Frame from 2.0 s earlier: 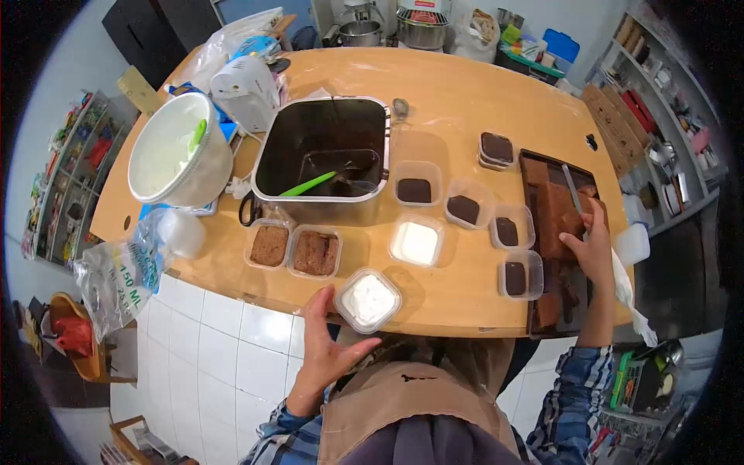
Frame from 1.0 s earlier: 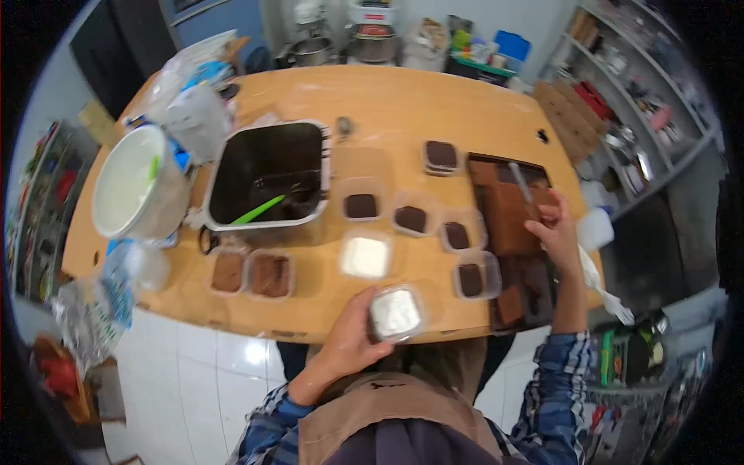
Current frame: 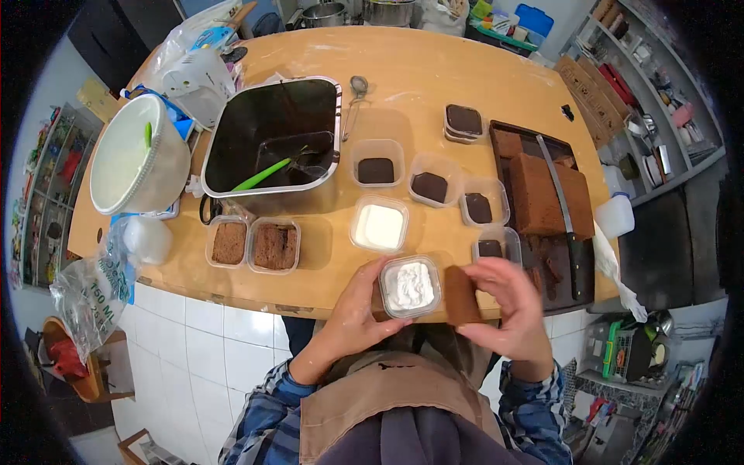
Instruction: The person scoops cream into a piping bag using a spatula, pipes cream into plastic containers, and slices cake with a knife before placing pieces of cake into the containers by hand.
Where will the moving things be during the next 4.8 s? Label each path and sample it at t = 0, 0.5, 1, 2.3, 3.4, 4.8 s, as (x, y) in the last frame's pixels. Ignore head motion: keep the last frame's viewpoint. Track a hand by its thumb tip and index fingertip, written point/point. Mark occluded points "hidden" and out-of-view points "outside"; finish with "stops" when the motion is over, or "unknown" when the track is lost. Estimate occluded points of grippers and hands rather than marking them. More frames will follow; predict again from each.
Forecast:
square chocolate cake slice: (460, 295) (422, 284) (419, 284) (399, 293) (399, 285) (402, 286)
left hand: (407, 320)/(387, 256) (407, 324)/(384, 257) (405, 324)/(381, 258) (397, 318)/(386, 267) (398, 316)/(387, 274) (405, 321)/(397, 271)
right hand: (460, 332)/(478, 263) (427, 312)/(422, 260) (425, 312)/(418, 260) (415, 316)/(401, 287) (410, 313)/(399, 290) (425, 316)/(414, 284)

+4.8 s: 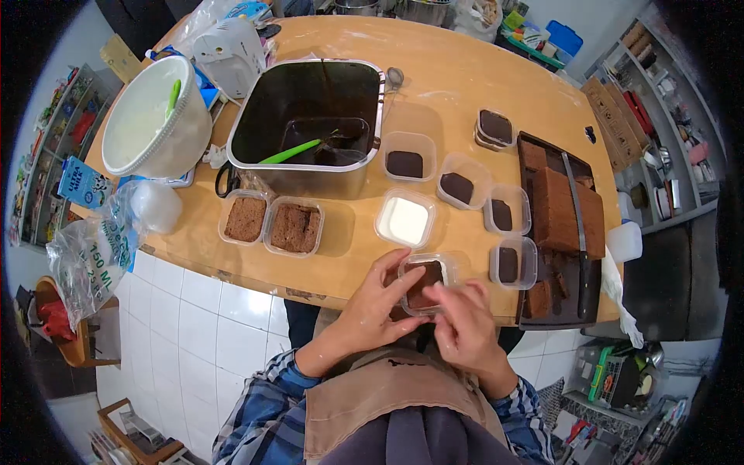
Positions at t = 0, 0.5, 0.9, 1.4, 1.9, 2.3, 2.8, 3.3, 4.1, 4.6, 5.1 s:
thin chocolate cake piece: hidden hidden hidden (612, 182) (599, 176) (594, 173) (596, 202) (571, 219) stops
long knife with black handle: (581, 232) (581, 232) (581, 232) (581, 232) (581, 232) (581, 232) (581, 232) (581, 232) (587, 234) (641, 298) (624, 304)
thick chocolate cake chunk: (538, 299) (538, 299) (538, 299) (538, 299) (538, 299) (538, 299) (538, 299) (538, 299) (538, 299) (550, 295) (563, 290)
left hand: (421, 319)/(422, 267) (425, 320)/(413, 261) (422, 318)/(417, 269) (426, 319)/(427, 271) (423, 318)/(428, 271) (423, 318)/(426, 271) (425, 319)/(427, 273) (425, 318)/(426, 272) (440, 348)/(435, 311) (556, 331)/(571, 300) (558, 318)/(570, 284)
right hand: (442, 316)/(439, 283) (445, 300)/(460, 261) (437, 307)/(456, 265) (558, 295)/(575, 268) (587, 175)/(593, 184) (598, 171)/(601, 171) (604, 203)/(602, 187) (582, 216)/(587, 199) (585, 281)/(599, 266) (603, 340)/(616, 335) (583, 348)/(596, 346)

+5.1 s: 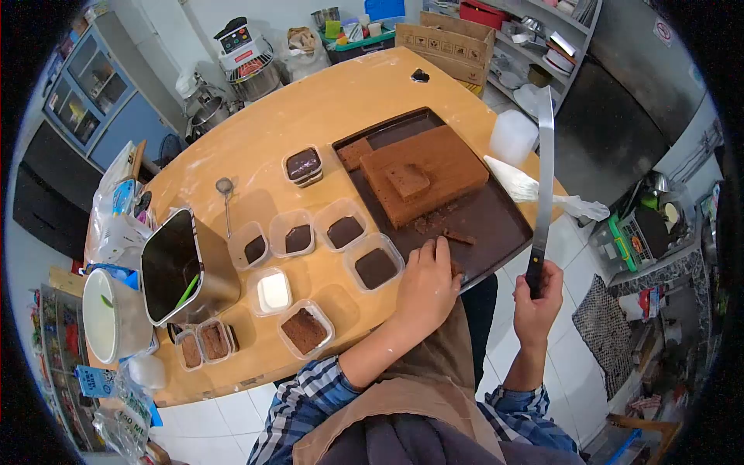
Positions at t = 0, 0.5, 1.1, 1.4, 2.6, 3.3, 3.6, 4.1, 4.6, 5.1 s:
long knife with black handle: (545, 195) (498, 211) (477, 248) (476, 257) (462, 261) (466, 261) (473, 260) (475, 261) (466, 262) (462, 263)
thick chocolate cake chunk: (436, 250) (443, 237) (454, 255) (452, 251) stops
left hand: (458, 275)/(442, 238) (418, 221)/(452, 227) (426, 230)/(464, 237) (431, 230)/(466, 237) (418, 226)/(452, 225) (420, 226)/(455, 227) (433, 232)/(454, 225) (423, 228)/(454, 225) (418, 225)/(456, 225) (427, 229)/(457, 228)
right hand: (523, 276)/(537, 263) (501, 291)/(511, 276) (497, 319)/(502, 299) (501, 321)/(505, 302) (489, 326)/(491, 304) (493, 325)/(492, 306) (494, 328)/(495, 307) (494, 324)/(496, 306) (489, 328)/(491, 306) (488, 324)/(490, 302)

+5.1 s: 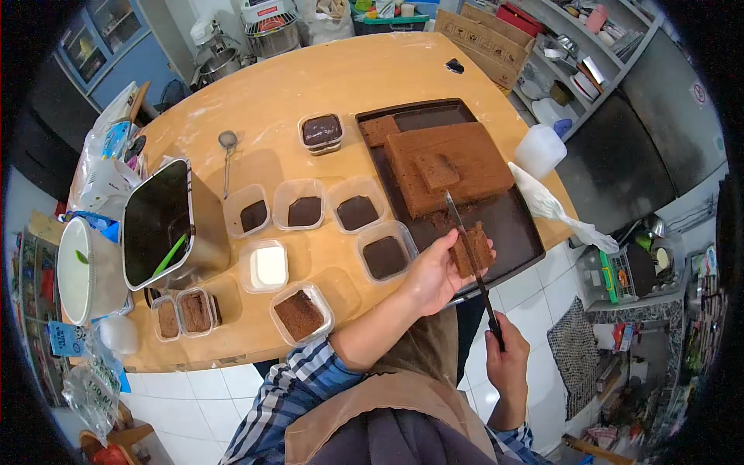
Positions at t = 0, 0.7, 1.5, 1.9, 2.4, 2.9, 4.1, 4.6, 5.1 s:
long knife with black handle: (474, 267) (468, 262) (465, 263) (477, 265) (477, 266) (477, 265) (479, 263) (489, 262) (510, 184)
thick chocolate cake chunk: (471, 251) (472, 253) (471, 253) (467, 254) (466, 254) (466, 254) (462, 255) (458, 252) (463, 266)
left hand: (451, 228)/(480, 233) (451, 230)/(478, 234) (451, 229)/(481, 236) (466, 244)/(479, 237) (472, 252)/(478, 239) (471, 251)/(476, 237) (470, 254)/(474, 236) (469, 253)/(467, 238) (472, 270)/(479, 248)
right hand: (490, 334)/(496, 312) (488, 330)/(493, 308) (485, 332)/(492, 309) (494, 333)/(502, 310) (494, 334)/(501, 311) (494, 333)/(503, 308) (487, 333)/(496, 309) (493, 328)/(503, 307) (522, 251)/(533, 215)

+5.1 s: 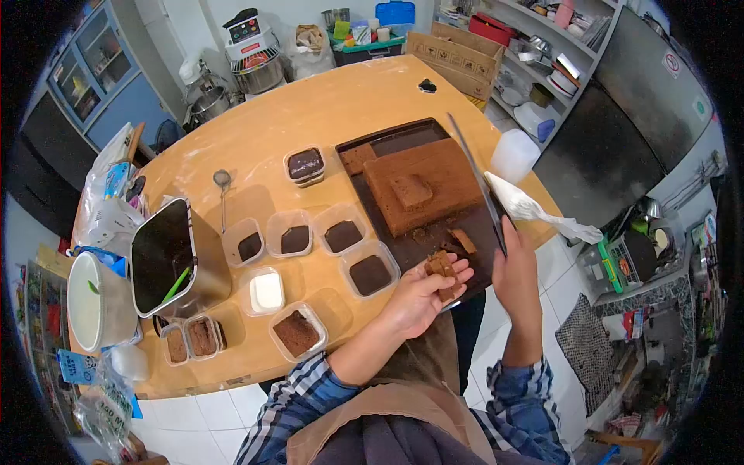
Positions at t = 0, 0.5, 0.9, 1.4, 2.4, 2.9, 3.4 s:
long knife with black handle: (485, 192) (457, 183) stops
thick chocolate cake chunk: (442, 274) (433, 269) (440, 267) (476, 264) (442, 267) hidden hidden
left hand: (450, 277)/(456, 257) (433, 275)/(445, 250) (439, 283)/(449, 253) (447, 280)/(441, 245) (454, 276)/(449, 261) (443, 273)/(442, 260) (455, 293)/(450, 265)
right hand: (500, 254)/(506, 218) (485, 233)/(493, 209) (448, 275)/(450, 251) (485, 267)/(481, 245) (455, 286)/(460, 265) (457, 289)/(462, 270) (475, 276)/(483, 260)

